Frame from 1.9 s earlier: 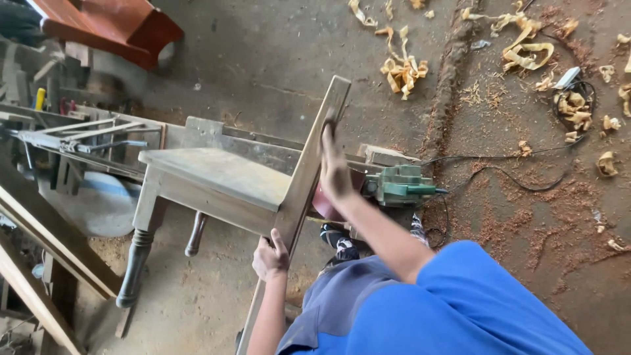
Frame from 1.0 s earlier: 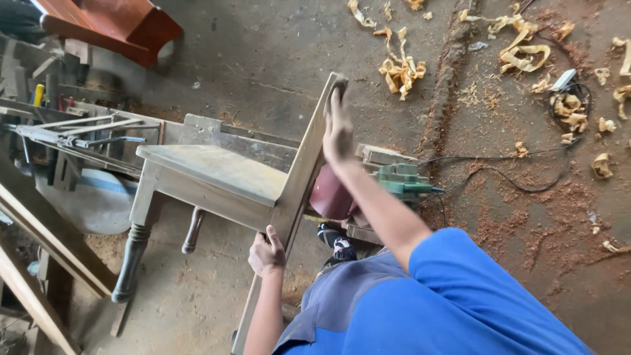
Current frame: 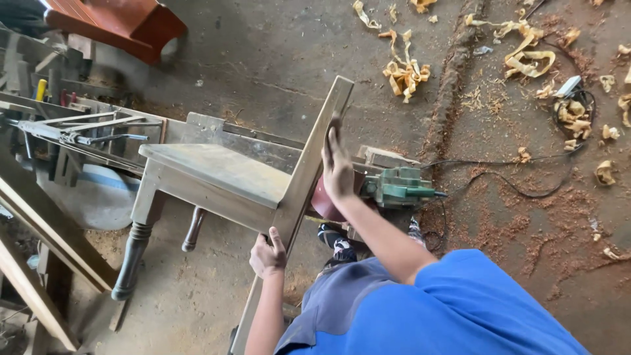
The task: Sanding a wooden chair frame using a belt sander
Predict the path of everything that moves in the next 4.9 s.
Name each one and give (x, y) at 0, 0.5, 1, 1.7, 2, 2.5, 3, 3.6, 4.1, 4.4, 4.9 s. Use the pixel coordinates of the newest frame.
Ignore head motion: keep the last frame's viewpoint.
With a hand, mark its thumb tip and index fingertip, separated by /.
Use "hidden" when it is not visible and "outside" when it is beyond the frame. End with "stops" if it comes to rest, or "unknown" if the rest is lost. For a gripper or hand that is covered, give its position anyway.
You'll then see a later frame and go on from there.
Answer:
small folded piece of sandpaper: (334, 126) (323, 131) (333, 131) (353, 77) (331, 132) (325, 153) (330, 119) (342, 102) (336, 109) (321, 154) (325, 136)
right hand: (323, 143)/(329, 122) (319, 151)/(322, 129) (323, 147)/(330, 126) (342, 103)/(349, 80) (325, 153)/(328, 132) (320, 172)/(322, 149) (327, 146)/(328, 125) (328, 128)/(337, 103) (317, 135)/(330, 112) (308, 172)/(318, 149) (307, 157)/(320, 133)

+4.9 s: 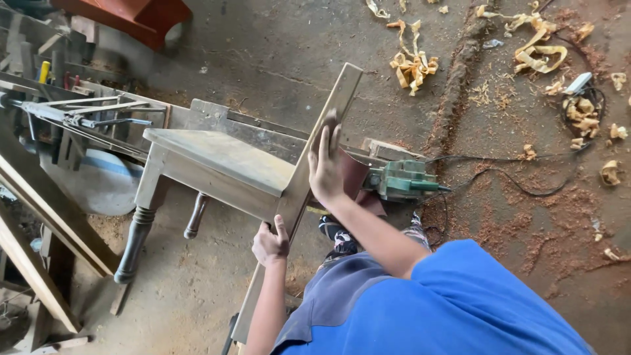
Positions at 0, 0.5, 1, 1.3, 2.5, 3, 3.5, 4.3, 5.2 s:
small folded piece of sandpaper: (330, 125) (334, 131) (329, 141) (366, 71) (458, 163) (361, 79) (375, 80) (312, 148) (328, 134)
left hand: (277, 218)/(271, 223) (277, 218)/(271, 223) (277, 218)/(271, 224) (277, 218)/(272, 228) (392, 100)/(388, 67) (284, 235)/(271, 225) (272, 226)/(272, 231) (273, 227)/(273, 236) (279, 243)/(262, 233)
right hand: (312, 146)/(326, 122) (308, 150)/(333, 125) (309, 155)/(330, 130) (350, 76)/(371, 61) (461, 164)/(457, 159) (363, 96)/(354, 84) (371, 94)/(368, 95) (324, 171)/(306, 170) (350, 146)/(325, 133)

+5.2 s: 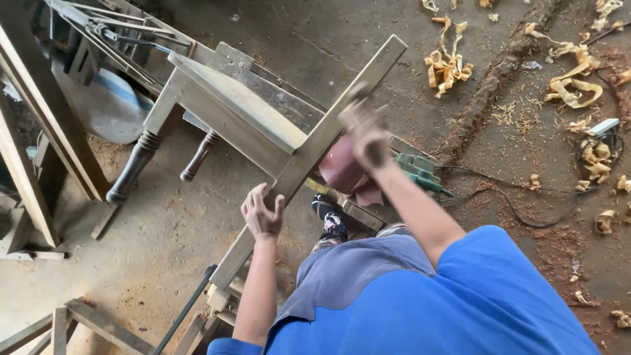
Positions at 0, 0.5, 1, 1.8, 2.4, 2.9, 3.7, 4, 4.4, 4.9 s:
wooden chair frame: (268, 132) (272, 131) (251, 120) (263, 132) (238, 119) (229, 116) (234, 118) (234, 117) (233, 115) (233, 110)
small folded piece of sandpaper: (356, 97) (390, 39) (367, 23) hidden hidden hidden (311, 84) (288, 131) (295, 107) (286, 137)
left hand: (279, 197)/(264, 185) (237, 279)/(225, 273) (155, 295)/(174, 271) (80, 247)/(102, 241) (95, 194)/(111, 199) (248, 208)/(241, 200) (246, 210)/(240, 202) (263, 195)/(252, 187) (262, 182)/(253, 187) (253, 186)/(253, 186)
right hand: (375, 114)/(353, 95) (407, 31)/(397, 30) (390, 8)/outside unknown

